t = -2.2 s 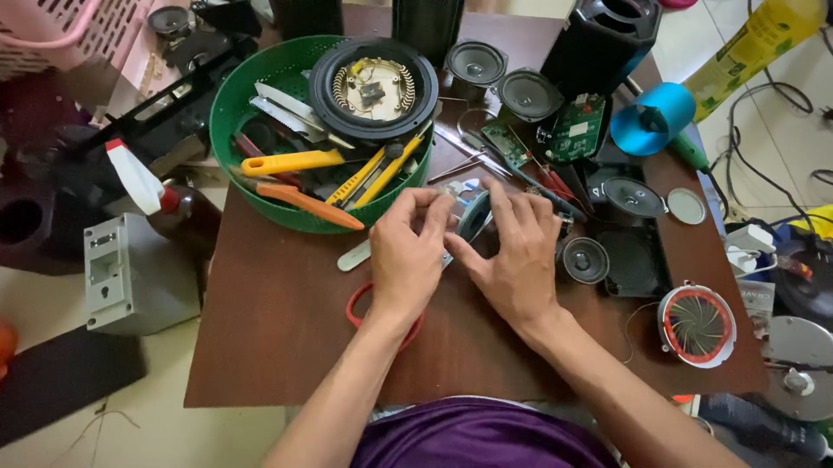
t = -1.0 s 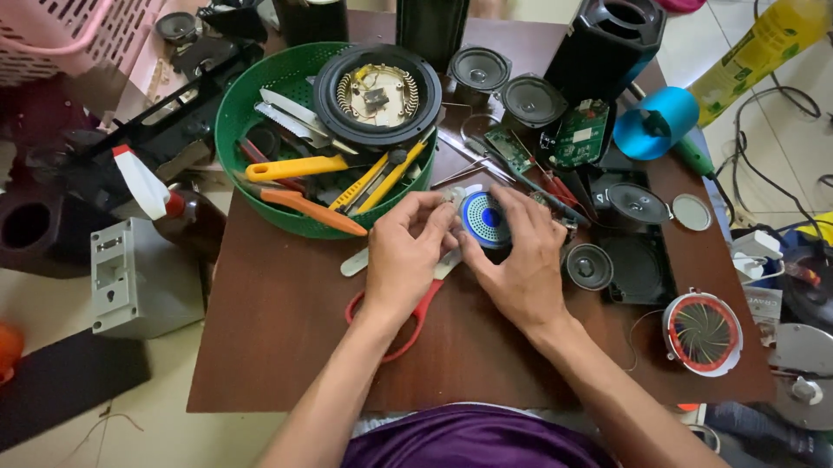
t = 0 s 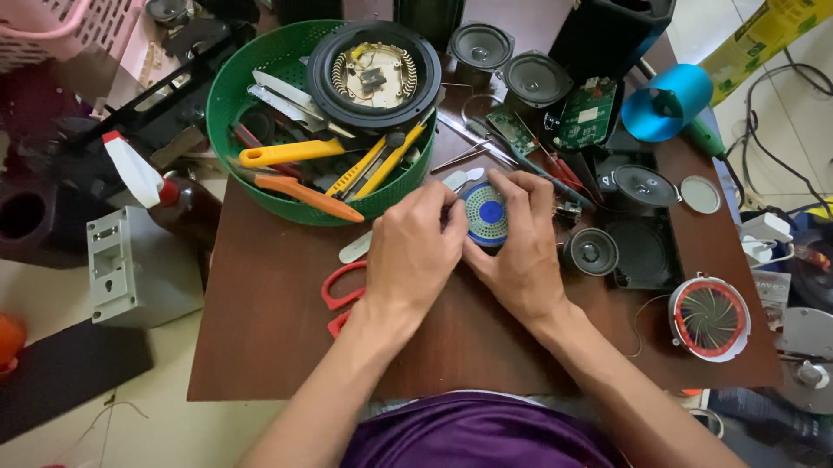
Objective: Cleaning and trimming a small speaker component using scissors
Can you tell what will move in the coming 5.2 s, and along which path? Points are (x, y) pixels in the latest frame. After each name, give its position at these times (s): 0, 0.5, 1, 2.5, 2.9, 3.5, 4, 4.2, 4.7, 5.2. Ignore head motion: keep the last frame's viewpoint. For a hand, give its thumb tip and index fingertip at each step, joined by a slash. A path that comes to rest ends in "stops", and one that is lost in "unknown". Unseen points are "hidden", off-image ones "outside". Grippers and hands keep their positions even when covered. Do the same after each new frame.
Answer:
small round blue speaker: (485, 214) (501, 206) (519, 194) (514, 195) (478, 218) (489, 216) (485, 218) (484, 220) (482, 215) (479, 208)
flat grey nail file: (362, 246) (362, 246) (362, 246) (418, 212) (446, 203) (461, 211) (462, 214) (467, 207) (457, 213) (466, 185)
left hand: (459, 206)/(453, 207) (445, 195)/(442, 189) (453, 259)/(442, 238) (396, 253)/(392, 236) (429, 245)/(432, 196) (442, 254)/(449, 214) (453, 260)/(455, 225) (458, 255)/(457, 214) (447, 259)/(447, 227) (456, 224)/(455, 197)
right hand: (457, 234)/(491, 167) (465, 221)/(514, 160) (478, 202)/(537, 147) (493, 201)/(523, 148) (443, 242)/(490, 175) (460, 238)/(500, 172) (459, 238)/(489, 187) (460, 241)/(488, 187) (453, 236)/(489, 187) (455, 228)/(484, 182)

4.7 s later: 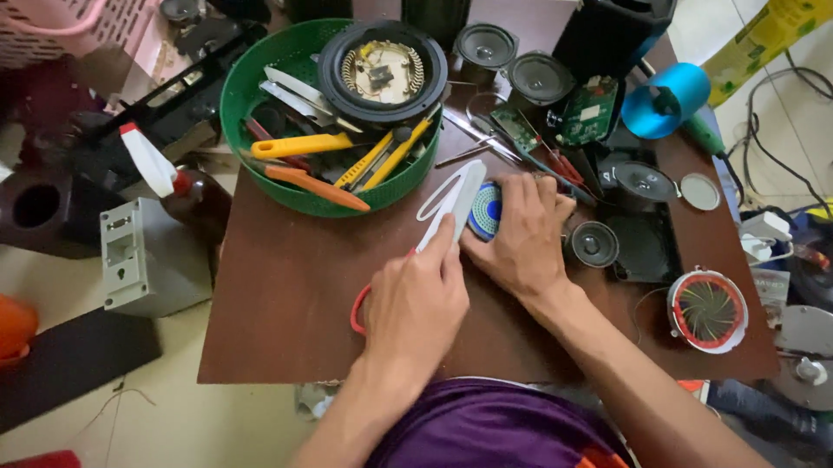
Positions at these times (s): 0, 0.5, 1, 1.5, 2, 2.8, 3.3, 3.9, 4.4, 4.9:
flat grey nail file: (463, 204) (470, 178) (458, 212) (428, 205) (449, 211) (459, 218) (432, 197) (459, 191) (462, 219) (423, 209)
red-handled scissors: (364, 302) (364, 302) (364, 302) (364, 302) (364, 302) (364, 302) (364, 302) (364, 302) (364, 302) (426, 257)
left hand: (453, 251)/(453, 220) (462, 217)/(461, 192) (449, 263)/(445, 233) (416, 257)/(413, 222) (441, 263)/(441, 226) (450, 276)/(454, 244) (427, 241)/(426, 203) (452, 232)/(452, 209) (454, 273)/(454, 242) (414, 265)/(409, 227)
right hand: (458, 231)/(495, 183) (460, 223)/(490, 178) (458, 220)/(488, 177) (456, 213)/(489, 166) (460, 220)/(486, 162) (461, 222)/(489, 157) (466, 229)/(505, 151) (463, 234)/(490, 168) (473, 228)/(498, 166) (454, 230)/(502, 164)

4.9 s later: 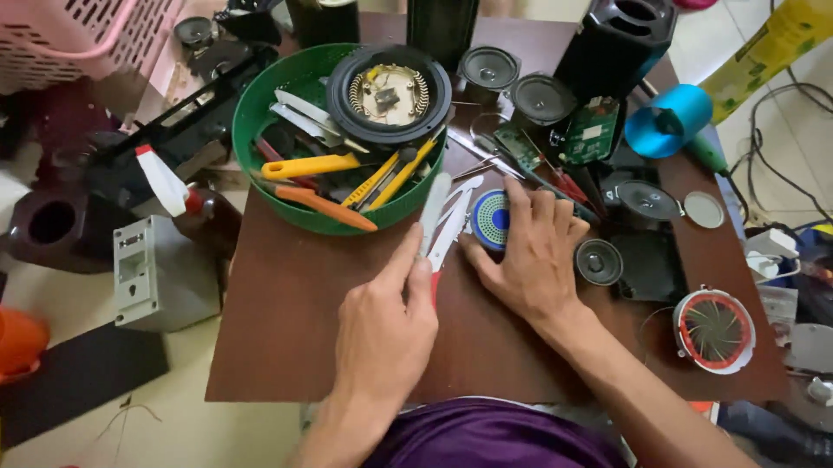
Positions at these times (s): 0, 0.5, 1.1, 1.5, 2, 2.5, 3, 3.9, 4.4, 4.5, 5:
flat grey nail file: (431, 217) (440, 175) (467, 192) (469, 190) (471, 201) (450, 219) (457, 221) (469, 202) (436, 213) (454, 222) (462, 226)
red-handled scissors: (435, 266) (436, 214) (426, 223) stops
left hand: (422, 273)/(417, 235) (423, 223)/(426, 183) (459, 234)/(459, 205) (459, 226)/(460, 202) (455, 245)/(459, 210) (433, 270)/(436, 228) (449, 272)/(450, 239) (460, 248)/(458, 219) (425, 267)/(420, 228) (440, 273)/(438, 236) (449, 277)/(448, 244)
right hand: (461, 238)/(510, 173) (461, 237)/(512, 174) (465, 235)/(503, 178) (462, 243)/(497, 182) (472, 235)/(505, 181) (475, 235)/(505, 173) (464, 228)/(502, 176) (478, 225)/(513, 174) (486, 227)/(518, 172) (487, 236)/(518, 166) (469, 234)/(500, 174)

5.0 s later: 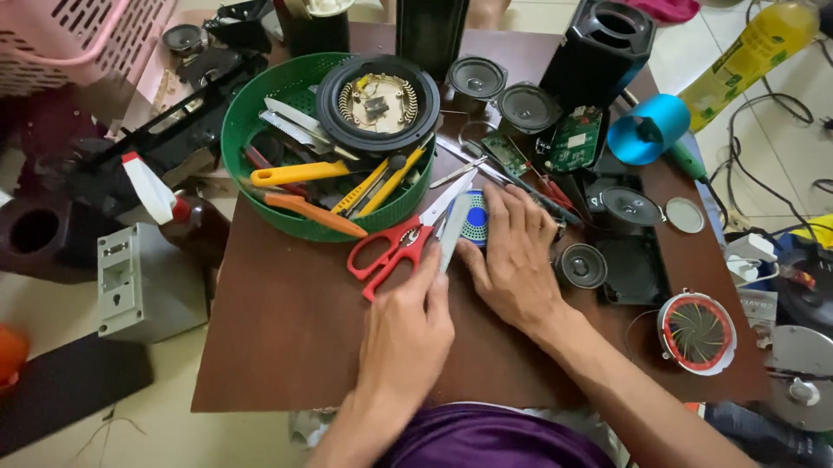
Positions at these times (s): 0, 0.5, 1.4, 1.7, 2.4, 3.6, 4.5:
flat grey nail file: (452, 234) (453, 207) (450, 210) (452, 219) (453, 223) (455, 201) (443, 207)
left hand: (439, 284)/(438, 252) (446, 247)/(445, 221) (446, 257)/(443, 230) (448, 269)/(445, 239) (451, 273)/(448, 244) (451, 243)/(448, 212) (439, 254)/(436, 227)

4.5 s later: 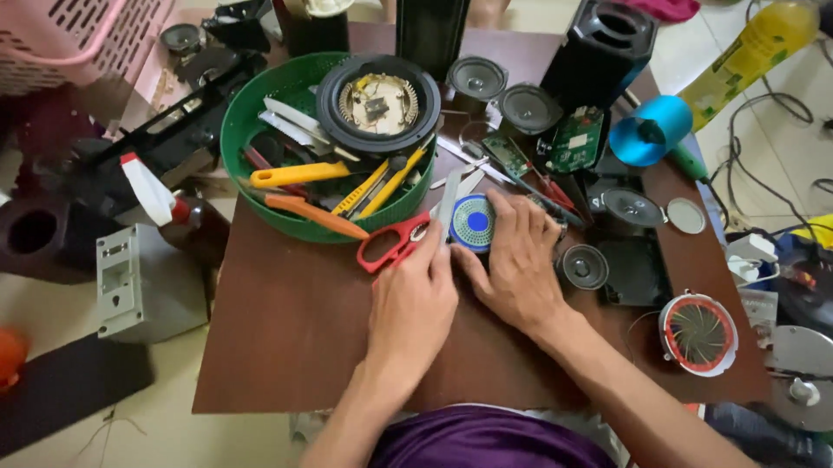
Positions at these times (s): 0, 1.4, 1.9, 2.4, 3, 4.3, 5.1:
small round blue speaker: (474, 222) (481, 221) (481, 216) (478, 215) (481, 218) (485, 209) (482, 207)
flat grey nail file: (448, 208) (447, 229) (444, 224) (453, 203) (456, 223) (460, 224) (459, 201)
left hand: (443, 255)/(441, 228) (439, 269)/(442, 246) (433, 265)/(438, 232) (448, 243)/(446, 219) (454, 272)/(451, 237) (455, 269)/(455, 244) (453, 239)/(453, 217)
right hand: (457, 248)/(491, 189) (458, 251)/(490, 185) (466, 240)/(498, 176) (465, 239)/(499, 183) (465, 241)/(501, 186) (472, 228)/(489, 180) (477, 232)/(491, 182)

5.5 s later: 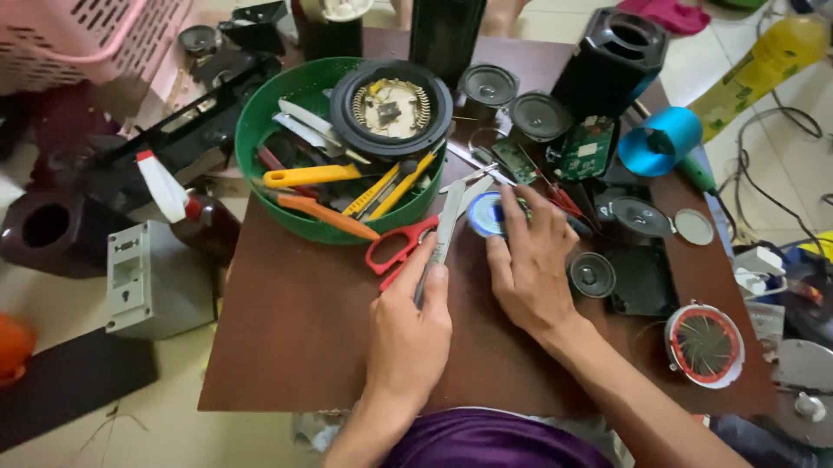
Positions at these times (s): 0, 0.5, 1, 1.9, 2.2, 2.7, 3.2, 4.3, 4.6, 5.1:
flat grey nail file: (442, 231) (465, 210) (471, 223) (471, 230) (472, 235) (474, 195) (461, 214) (468, 208) (469, 226) (482, 205)
left hand: (439, 277)/(435, 242) (462, 249)/(460, 223) (469, 267)/(464, 239) (464, 275)/(461, 246) (467, 285)/(464, 254) (469, 232)/(467, 210) (450, 256)/(452, 223) (465, 246)/(462, 224) (465, 269)/(464, 244) (469, 250)/(462, 227)
right hand: (491, 240)/(503, 187) (481, 229)/(501, 183) (480, 228)/(506, 181) (487, 227)/(506, 174) (502, 232)/(499, 177) (494, 239)/(493, 182) (488, 234)/(502, 182) (472, 235)/(501, 185) (478, 231)/(505, 182) (481, 243)/(523, 175)

